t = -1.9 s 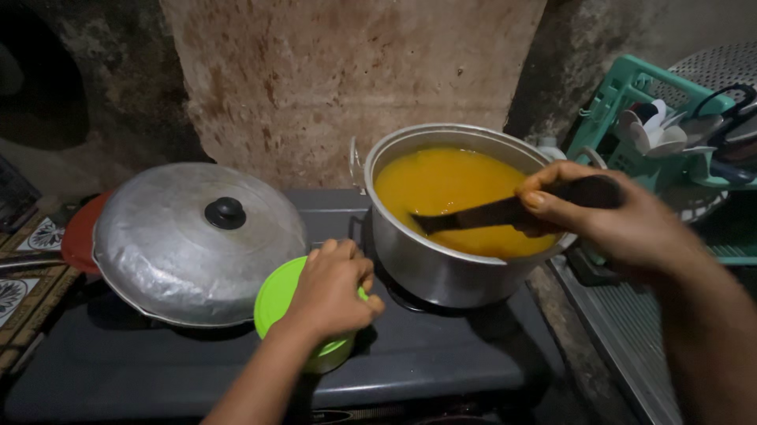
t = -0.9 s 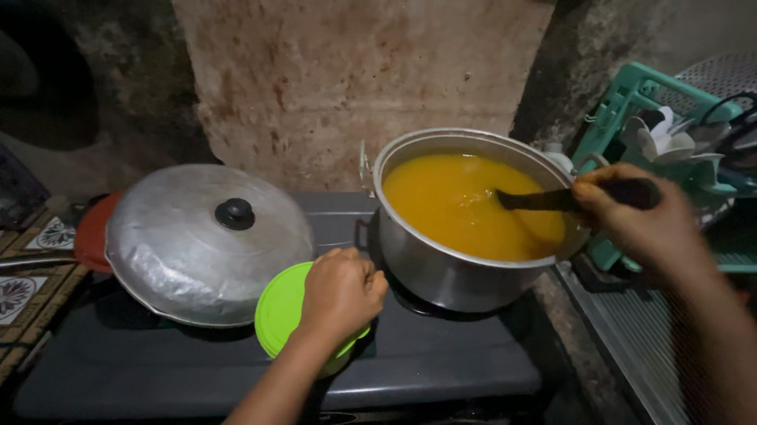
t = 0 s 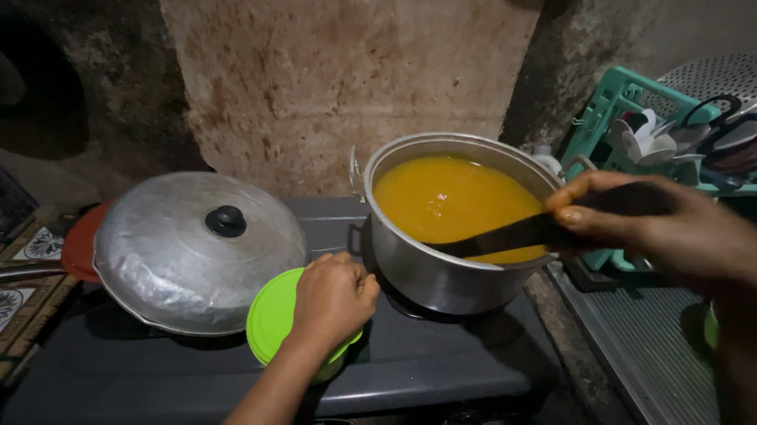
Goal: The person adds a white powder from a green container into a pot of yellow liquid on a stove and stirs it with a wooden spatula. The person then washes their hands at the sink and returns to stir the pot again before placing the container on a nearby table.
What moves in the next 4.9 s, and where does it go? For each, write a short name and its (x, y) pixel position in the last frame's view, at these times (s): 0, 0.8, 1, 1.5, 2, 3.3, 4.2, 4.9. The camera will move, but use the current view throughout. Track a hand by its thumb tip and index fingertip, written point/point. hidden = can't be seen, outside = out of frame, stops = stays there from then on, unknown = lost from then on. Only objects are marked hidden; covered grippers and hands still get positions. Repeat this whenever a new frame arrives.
dark wooden spatula: (538, 229) (541, 201) (504, 201) (542, 229) (583, 213) (584, 226) (515, 265) (515, 265)
left hand: (372, 280)/(360, 289) (368, 274)/(347, 259) (375, 285)/(336, 249) (370, 319)/(335, 262) (367, 315)/(335, 266) (364, 316)/(335, 267) (357, 306)/(320, 264) (272, 327)/(276, 318)
right hand: (553, 214)/(548, 217) (554, 192)/(555, 191) (515, 193)/(512, 189) (563, 215)/(553, 217) (602, 197)/(600, 198) (602, 206)/(601, 206) (617, 215)/(579, 186) (327, 380)/(332, 291)

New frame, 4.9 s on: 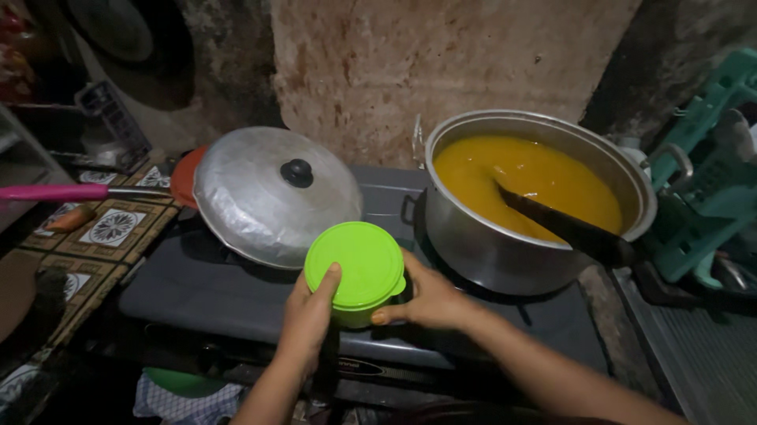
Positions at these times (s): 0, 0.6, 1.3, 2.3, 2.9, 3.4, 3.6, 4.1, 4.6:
green lidded plastic container: (355, 276) (351, 257) (281, 312) outside outside outside outside outside outside
left hand: (333, 266)/(336, 262) (313, 264)/(322, 249) (223, 345)/(244, 320) outside outside outside outside outside outside
right hand: (375, 321)/(388, 247) (372, 308)/(390, 218) (310, 384)/(331, 234) outside outside outside outside outside outside

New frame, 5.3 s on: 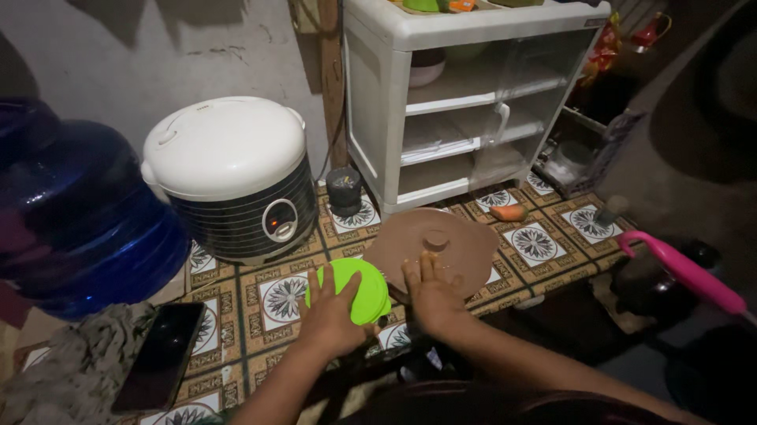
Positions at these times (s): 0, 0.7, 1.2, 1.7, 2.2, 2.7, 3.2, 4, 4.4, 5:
green lidded plastic container: (349, 297) (370, 267) (373, 268) (369, 271) (369, 271) (369, 271) hidden hidden hidden hidden
brown lidded serving dish: (434, 250) (470, 244) (469, 244) (533, 279) (533, 279) (533, 279) (533, 279) hidden hidden hidden
left hand: (376, 335)/(357, 273) (397, 289)/(379, 241) (404, 283)/(377, 242) (456, 204)/(432, 157) (577, 221)/(552, 155) outside outside unknown
right hand: (416, 294)/(406, 259) (461, 287)/(447, 251) (441, 284)/(447, 253) (488, 209)/(517, 166) (607, 219)/(658, 168) outside unknown

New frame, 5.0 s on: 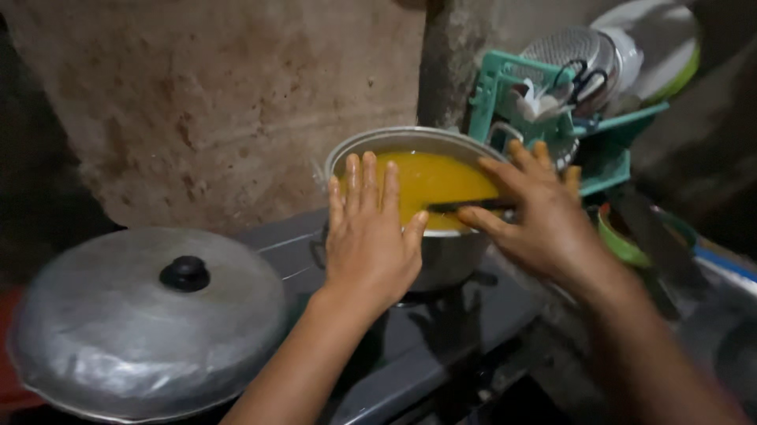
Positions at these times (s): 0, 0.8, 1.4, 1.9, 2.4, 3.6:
dark wooden spatula: (485, 204) (445, 180) (466, 173) (502, 171) (467, 189) (483, 179)
left hand: (423, 215)/(387, 161) (422, 229)/(398, 204) (374, 246)/(325, 212) (364, 241)/(323, 207) (363, 297)/(320, 271) (362, 322)/(322, 295)
right hand: (467, 219)/(486, 160) (467, 177)/(462, 170) (484, 160)/(476, 158) (511, 153)/(505, 152) (476, 174)/(467, 173) (496, 170)/(491, 165)

